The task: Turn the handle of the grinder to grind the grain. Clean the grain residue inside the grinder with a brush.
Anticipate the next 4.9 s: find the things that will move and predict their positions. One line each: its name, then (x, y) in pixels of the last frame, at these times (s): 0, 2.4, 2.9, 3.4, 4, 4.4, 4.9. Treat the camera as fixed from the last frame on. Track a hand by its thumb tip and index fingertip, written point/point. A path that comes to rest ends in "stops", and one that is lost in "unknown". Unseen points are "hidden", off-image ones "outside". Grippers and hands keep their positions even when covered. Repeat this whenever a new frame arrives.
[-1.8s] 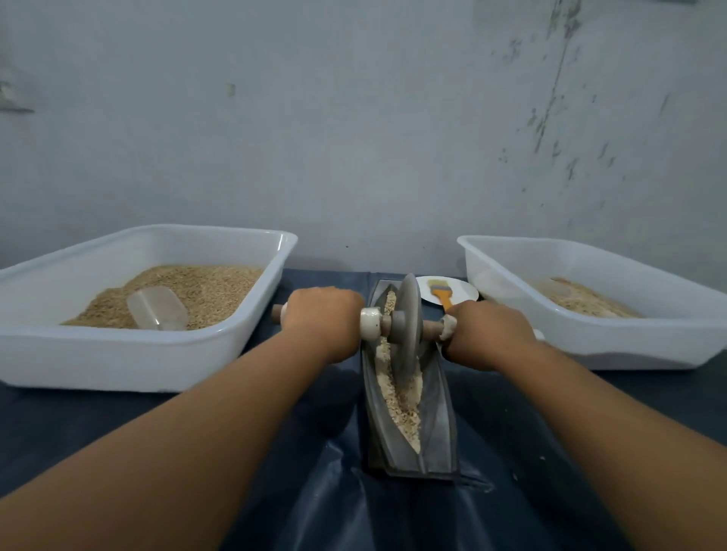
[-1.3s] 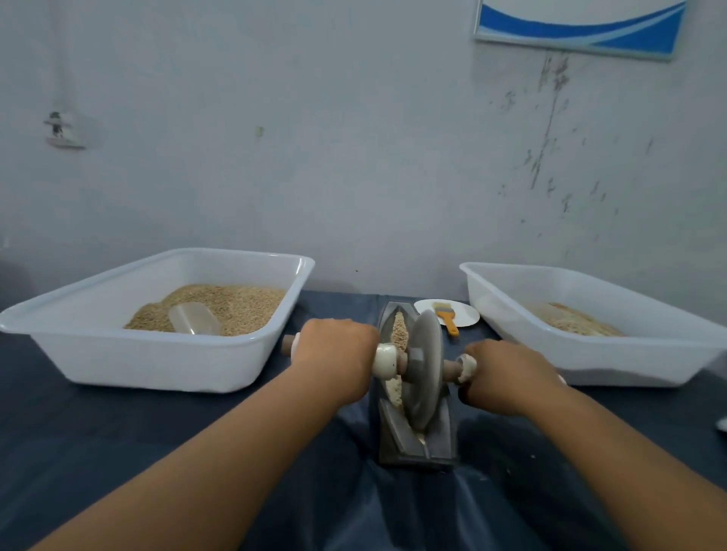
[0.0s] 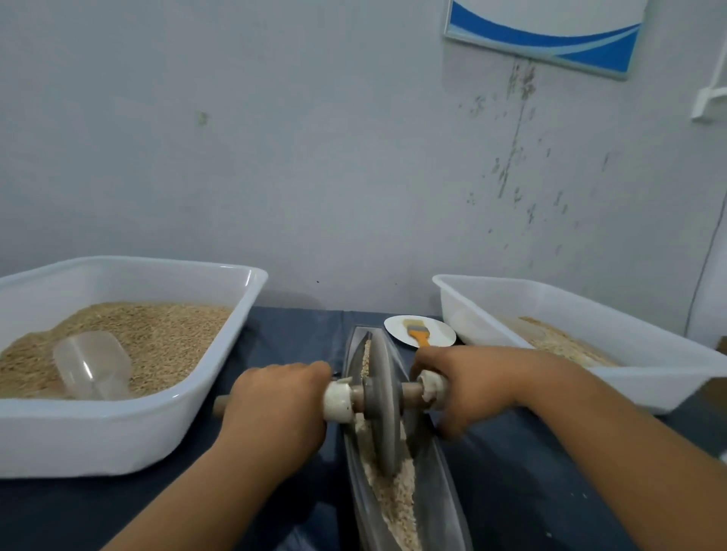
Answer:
metal grinding wheel with handles: (384, 399) hidden hidden hidden (302, 303) (312, 301) (325, 308)
orange-handled brush: (419, 334) hidden hidden hidden (440, 392) (442, 389) (436, 436)

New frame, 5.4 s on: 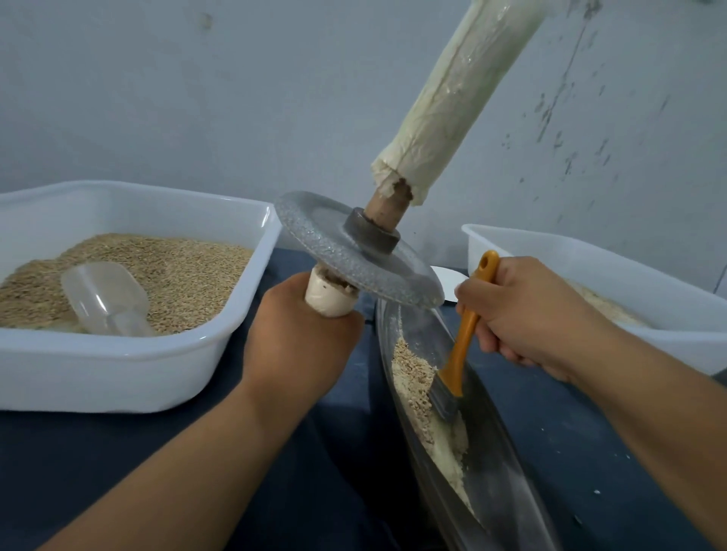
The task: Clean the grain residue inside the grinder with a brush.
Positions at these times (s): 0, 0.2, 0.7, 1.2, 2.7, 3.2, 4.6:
metal grinding wheel with handles: (363, 245) (366, 248) (364, 252) (337, 247) (366, 264) (353, 254) (347, 257)
orange-handled brush: (457, 364) (436, 331) (443, 271) (450, 293) (547, 377) (453, 330) (533, 347)
left hand: (343, 314)/(346, 307) (346, 313)/(350, 307) (346, 316)/(344, 323) (344, 317)/(325, 326) (361, 326)/(343, 336) (350, 323)/(333, 330) (348, 328)/(331, 332)
right hand: (467, 292)/(468, 320) (453, 272)/(462, 309) (460, 224)/(457, 240) (451, 264)/(451, 286) (539, 280)/(543, 325) (456, 275)/(454, 299) (541, 288)/(530, 325)

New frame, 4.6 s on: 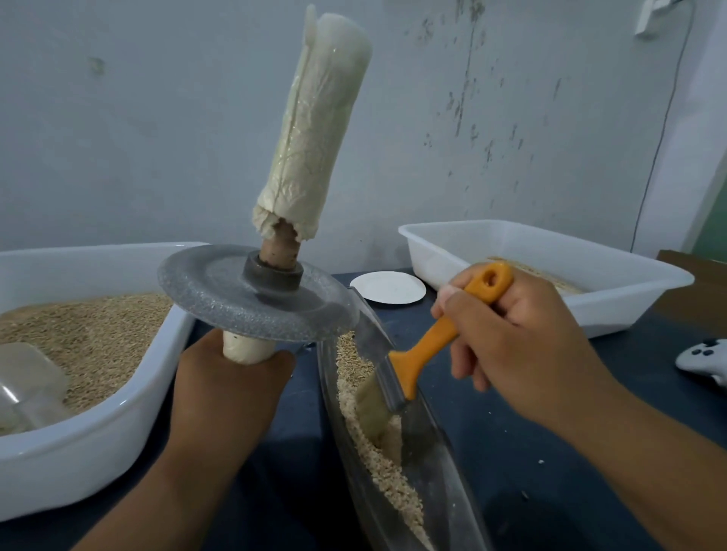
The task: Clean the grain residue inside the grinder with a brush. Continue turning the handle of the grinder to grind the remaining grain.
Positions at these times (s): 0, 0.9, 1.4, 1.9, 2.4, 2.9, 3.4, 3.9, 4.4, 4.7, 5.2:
metal grinding wheel with handles: (265, 290) (276, 297) (298, 304) (323, 312) (361, 349) (363, 363) (393, 396) (395, 385) (387, 387) (368, 357) (370, 355)
orange-handled brush: (420, 354) (497, 383) (406, 275) (413, 301) stops
right hand: (441, 288)/(439, 324) (555, 379)/(523, 376) (424, 287)/(396, 271) (476, 236)/(464, 203) (448, 352)/(402, 281) (424, 352)/(426, 343) (462, 434)/(425, 394) (464, 429)/(434, 389) (452, 420)/(435, 383) (408, 351)/(425, 340) (414, 365)/(426, 341)

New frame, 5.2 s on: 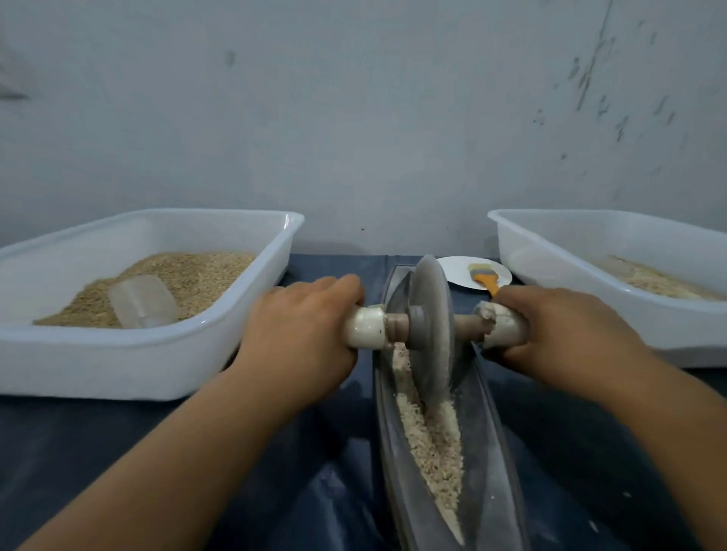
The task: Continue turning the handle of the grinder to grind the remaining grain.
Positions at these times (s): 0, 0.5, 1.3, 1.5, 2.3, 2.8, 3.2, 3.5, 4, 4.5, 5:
metal grinding wheel with handles: (429, 329) (426, 324) (417, 297) (419, 311) (443, 365) (435, 357) (430, 334) (447, 375) (451, 381) (448, 373) (435, 345)
left hand: (357, 329)/(361, 302) (356, 334)/(367, 301) (363, 299)/(358, 280) (363, 323)/(360, 301) (358, 359)/(371, 336) (358, 363)/(362, 343) (369, 342)/(367, 325) (357, 372)/(369, 355) (355, 374)/(376, 348) (358, 360)/(371, 341) (360, 346)/(366, 323)
right hand: (479, 349)/(497, 326) (489, 355)/(479, 312) (471, 309)/(461, 274) (474, 332)/(469, 304) (539, 402)/(497, 373) (521, 394)/(483, 340) (486, 364)/(470, 327) (536, 401)/(504, 378) (545, 418)/(517, 398) (538, 406)/(519, 390) (505, 363)/(492, 341)

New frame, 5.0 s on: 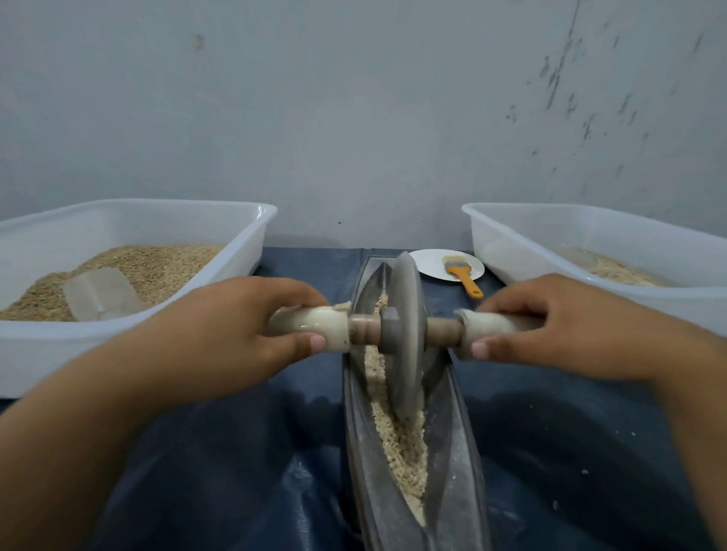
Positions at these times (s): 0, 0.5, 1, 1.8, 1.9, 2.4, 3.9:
metal grinding wheel with handles: (403, 333) (398, 319) (399, 316) (411, 346) (418, 363) (417, 358) (398, 317)
left hand: (328, 335)/(336, 313) (333, 331)/(342, 305) (337, 322)/(342, 296) (336, 346)/(340, 316) (325, 359)/(339, 328) (331, 347)/(336, 328) (344, 335)/(334, 307)
right hand: (470, 349)/(460, 329) (453, 337)/(455, 311) (443, 338)/(448, 312) (472, 355)/(470, 348) (502, 380)/(481, 374) (493, 387)/(474, 362) (445, 341)/(444, 304)

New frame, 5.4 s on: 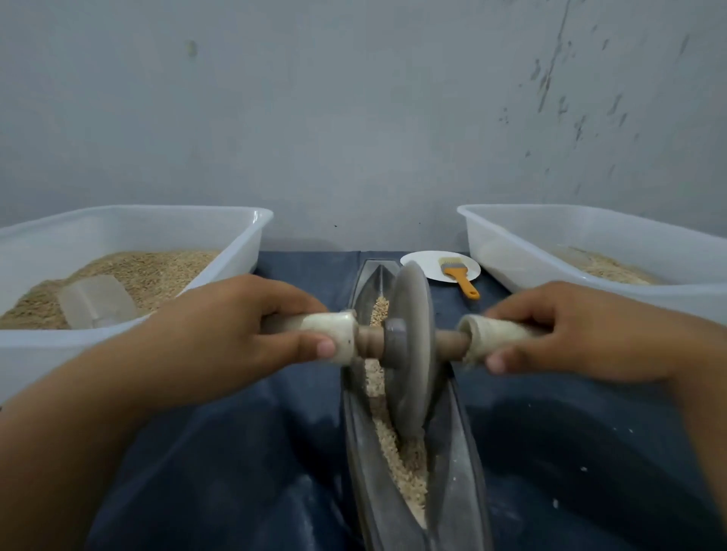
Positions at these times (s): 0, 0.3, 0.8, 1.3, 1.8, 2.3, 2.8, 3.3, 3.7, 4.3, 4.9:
metal grinding wheel with handles: (410, 345) (405, 342) (395, 330) (395, 325) (394, 322) (401, 331) (403, 335) (399, 331) (400, 323) (404, 341) (411, 355)
left hand: (339, 340)/(337, 319) (330, 355)/(336, 319) (335, 347)/(332, 317) (332, 342)/(334, 315) (330, 338)/(338, 310) (343, 341)/(350, 308) (334, 340)/(341, 315) (331, 335)/(333, 312) (333, 333)/(337, 307) (328, 353)/(326, 321) (316, 356)/(320, 327)
right hand: (481, 372)/(463, 341) (476, 376)/(456, 332) (456, 351)/(452, 314) (459, 353)/(457, 313) (452, 342)/(453, 308) (445, 351)/(447, 323) (463, 370)/(459, 337) (462, 359)/(457, 329) (452, 345)/(452, 320) (472, 373)/(467, 342) (487, 393)/(474, 360)

